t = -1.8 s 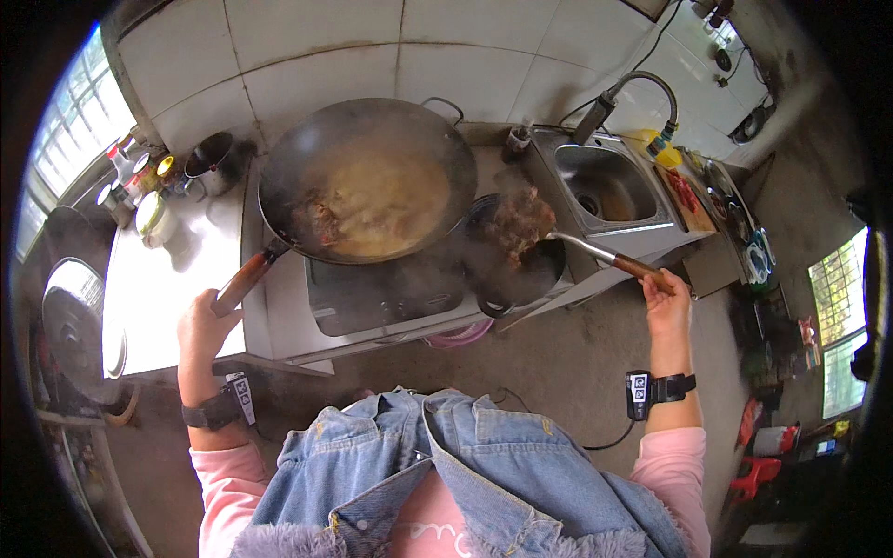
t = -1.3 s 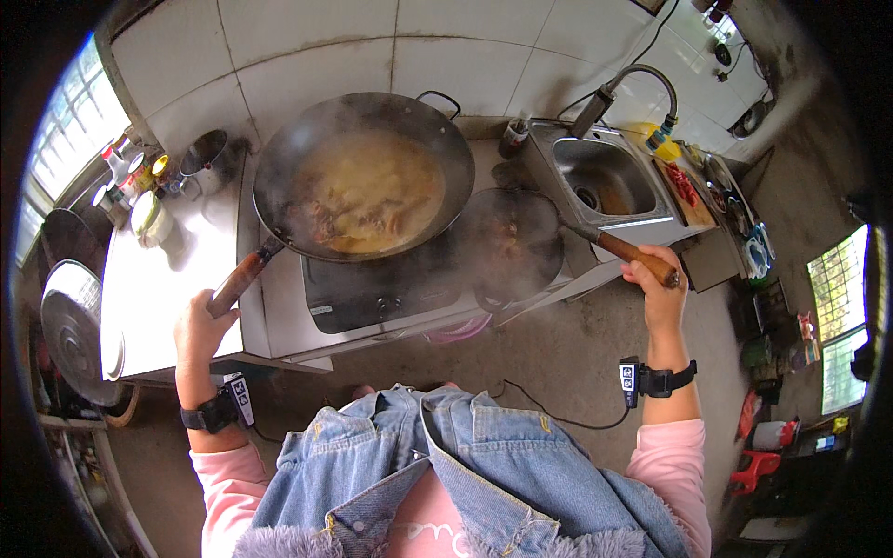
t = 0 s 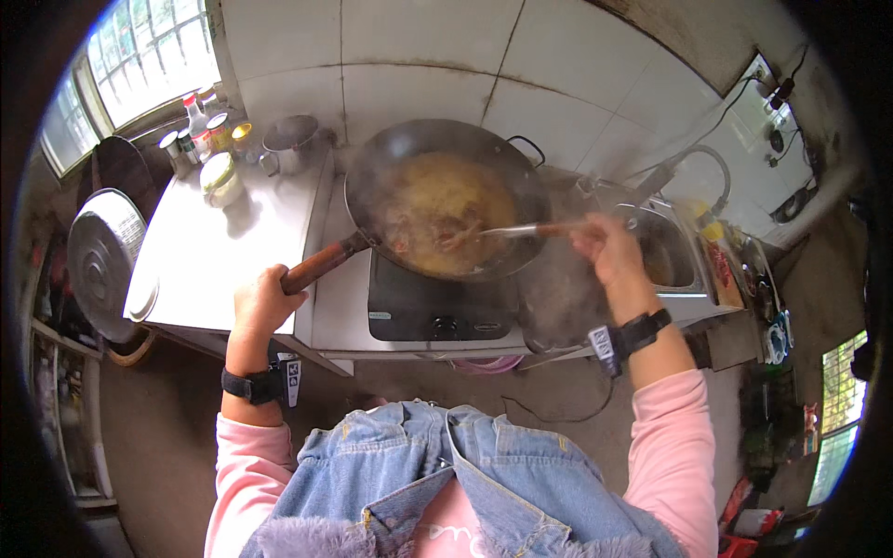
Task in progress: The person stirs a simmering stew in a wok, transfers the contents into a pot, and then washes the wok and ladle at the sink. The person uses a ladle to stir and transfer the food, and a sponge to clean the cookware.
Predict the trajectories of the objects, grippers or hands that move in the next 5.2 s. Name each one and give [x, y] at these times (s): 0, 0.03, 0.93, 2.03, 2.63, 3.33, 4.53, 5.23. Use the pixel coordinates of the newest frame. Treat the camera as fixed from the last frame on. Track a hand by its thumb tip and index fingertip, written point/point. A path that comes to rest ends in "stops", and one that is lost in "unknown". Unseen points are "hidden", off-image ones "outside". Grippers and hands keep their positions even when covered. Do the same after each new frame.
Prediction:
metal spatula with wooden handle: [519, 232] [519, 233] [523, 241] [557, 244] [616, 253] [629, 318] [629, 339] [589, 223]
right hand: [596, 209]/[590, 211] [590, 218]/[585, 219] [603, 253]/[597, 252] [637, 261]/[631, 258] [693, 292]/[685, 288] [689, 326]/[687, 326] [641, 365]/[640, 353] [669, 199]/[673, 192]

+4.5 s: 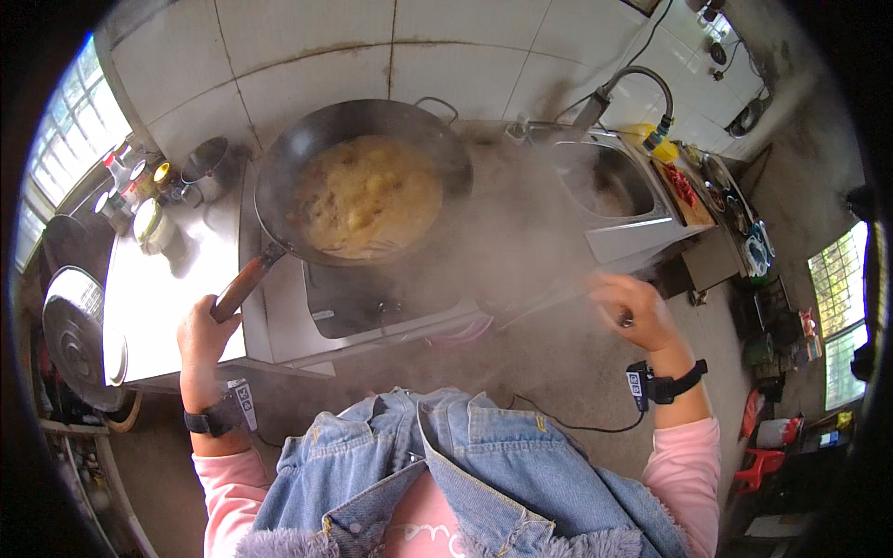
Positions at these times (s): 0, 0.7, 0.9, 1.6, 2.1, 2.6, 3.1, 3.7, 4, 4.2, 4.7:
metal spatula with wooden handle: [586, 283] [512, 167] [496, 166] [395, 182] [427, 177] [460, 193] [515, 188] [579, 246] [579, 261] [588, 256] [574, 272]
right hand: [606, 309]/[601, 296] [593, 120]/[598, 112] [540, 96]/[547, 103] [467, 164]/[467, 166] [518, 178]/[512, 174] [550, 202]/[546, 195] [602, 210]/[595, 204] [645, 282]/[642, 274] [630, 298]/[633, 289] [622, 301]/[630, 291] [598, 326]/[603, 309]

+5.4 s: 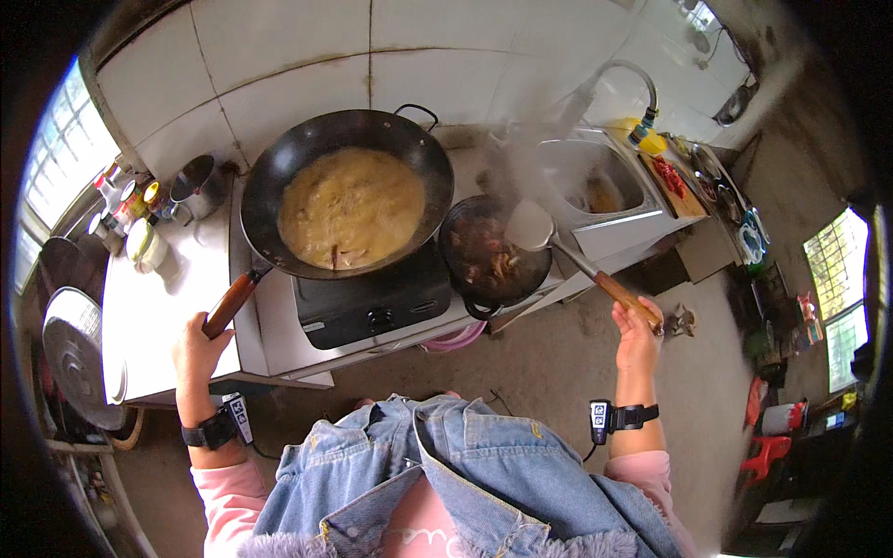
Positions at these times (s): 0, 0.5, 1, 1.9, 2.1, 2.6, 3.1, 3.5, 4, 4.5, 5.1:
black wok with wooden handle: [347, 194] [346, 195] [340, 196] [317, 201] [315, 201] [342, 194] [318, 201] [300, 206] [311, 204] [371, 190] [409, 194]
metal spatula with wooden handle: [583, 265] [580, 260] [616, 227] [614, 249] stops
left hand: [229, 333]/[210, 331] [225, 334]/[205, 326] [215, 342]/[194, 316] [202, 344]/[177, 318] [201, 345]/[174, 318] [223, 339]/[205, 327] [231, 338]/[238, 324] [238, 353]/[243, 351] [252, 374]/[258, 373] [295, 369]/[299, 365] [318, 367]/[324, 357]
right hand: [635, 308]/[641, 299] [611, 312]/[621, 304] [624, 273]/[629, 269] [610, 319]/[611, 296] [611, 318]/[612, 297] [571, 319]/[570, 303] [268, 340]/[270, 340] [224, 310]/[228, 325] [243, 320]/[248, 328] [278, 313]/[288, 314] [306, 306]/[307, 309]

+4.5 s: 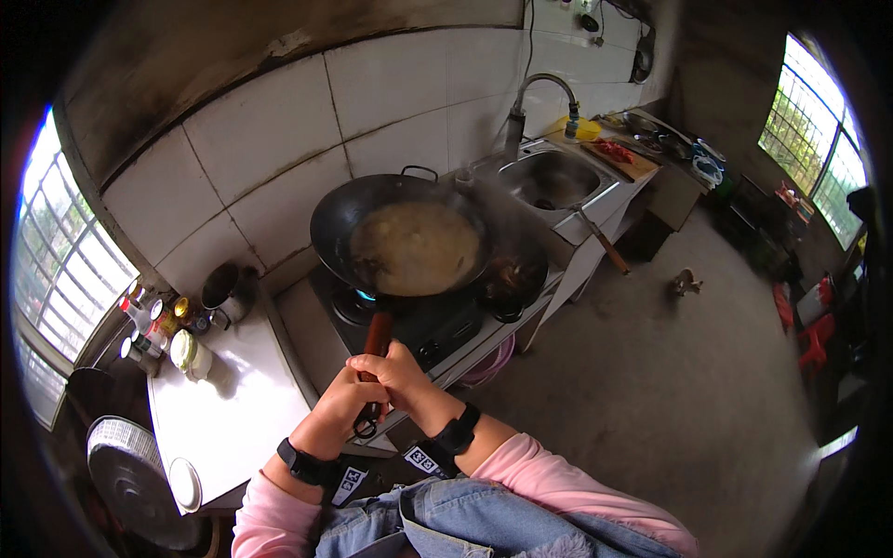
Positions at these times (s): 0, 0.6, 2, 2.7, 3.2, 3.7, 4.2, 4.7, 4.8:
black wok with wooden handle: [402, 237] [429, 232] [442, 227] [445, 221] [459, 213] [467, 207] [472, 199] stops
left hand: [386, 392]/[388, 388] [405, 382]/[407, 374] [419, 371]/[417, 366] [420, 365]/[418, 365] [433, 355]/[426, 356] [442, 352]/[431, 345] [439, 346]/[433, 349] [446, 344]/[436, 345] [450, 342]/[439, 328]
right hand: [355, 356]/[361, 358] [378, 342]/[377, 347] [391, 335]/[382, 345] [394, 325]/[384, 333] [407, 316]/[396, 319] [413, 314]/[401, 312] [418, 310]/[407, 303] [422, 308]/[410, 300] [424, 304]/[412, 298]

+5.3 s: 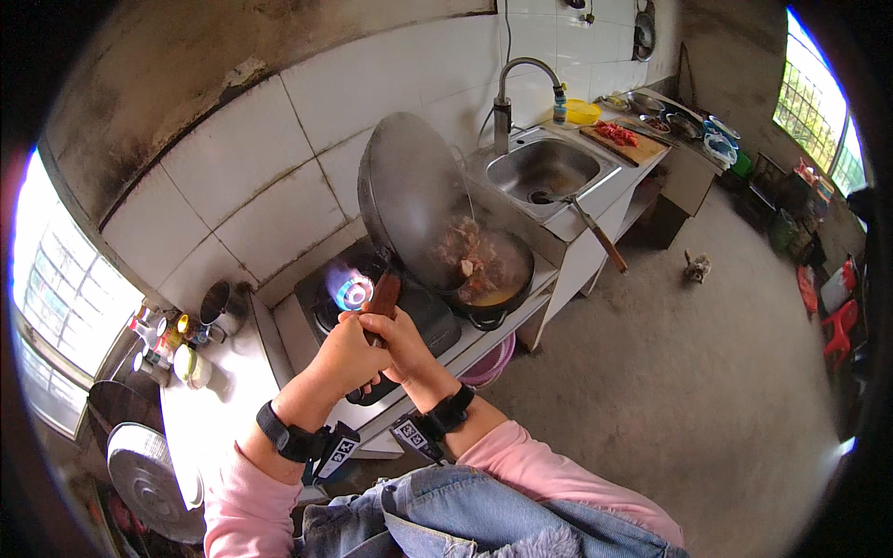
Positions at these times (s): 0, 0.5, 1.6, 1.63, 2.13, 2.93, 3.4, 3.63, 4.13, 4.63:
black wok with wooden handle: [417, 204] [419, 197] [423, 190] [422, 190] [421, 190] [419, 215] [492, 201] [530, 181] [516, 172] [543, 159]
metal spatula with wooden handle: [585, 216] [585, 216] [585, 216] [585, 216] [585, 216] [585, 216] [585, 216] [585, 216] [595, 216] [612, 182]
left hand: [385, 355]/[377, 330] [386, 356]/[377, 330] [375, 347]/[366, 318] [375, 347]/[365, 318] [369, 357]/[361, 318] [377, 395]/[379, 389] [489, 377]/[487, 370] [582, 314]/[580, 313] [574, 235]/[574, 242] [639, 195]/[633, 200]
right hand: [365, 315]/[350, 313] [365, 315]/[354, 309] [360, 315]/[350, 301] [360, 315]/[350, 301] [359, 321]/[350, 307] [351, 351]/[354, 349] [458, 336]/[454, 340] [546, 290]/[532, 293] [583, 243]/[594, 228] [627, 217]/[628, 216]

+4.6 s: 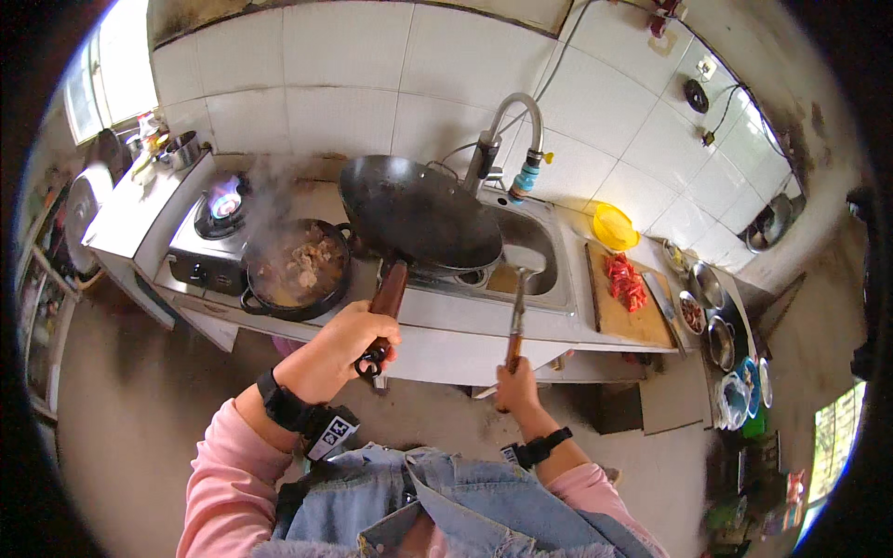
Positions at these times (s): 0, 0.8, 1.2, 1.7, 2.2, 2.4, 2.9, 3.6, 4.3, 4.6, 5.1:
black wok with wooden handle: [420, 213] [452, 232] stops
metal spatula with wooden handle: [519, 314] [580, 306] [573, 275] [570, 267] [598, 278] [598, 267] [350, 186] [347, 194] [340, 148] [306, 131] [293, 129]
black two-handled pot: [296, 269] [296, 269] [296, 269] [296, 269] [296, 269] [296, 269] [296, 269] [304, 274] [266, 232] [228, 201] [223, 186]
left hand: [397, 334]/[389, 333] [541, 333]/[533, 341] [425, 322]/[421, 338] [274, 366]/[272, 368] [258, 340]/[258, 342] [240, 327]/[240, 329] [248, 314]/[253, 314] [257, 314]/[264, 319] [209, 251]/[214, 263] [183, 205]/[186, 215] [195, 183]/[195, 193]
right hand: [498, 364]/[507, 365] [574, 354]/[578, 351] [569, 307]/[574, 303] [575, 299]/[582, 297] [605, 319]/[610, 310] [606, 350]/[610, 348] [354, 252]/[362, 248] [355, 241]/[359, 236] [345, 203]/[350, 197] [304, 181]/[310, 177] [282, 180]/[288, 174]

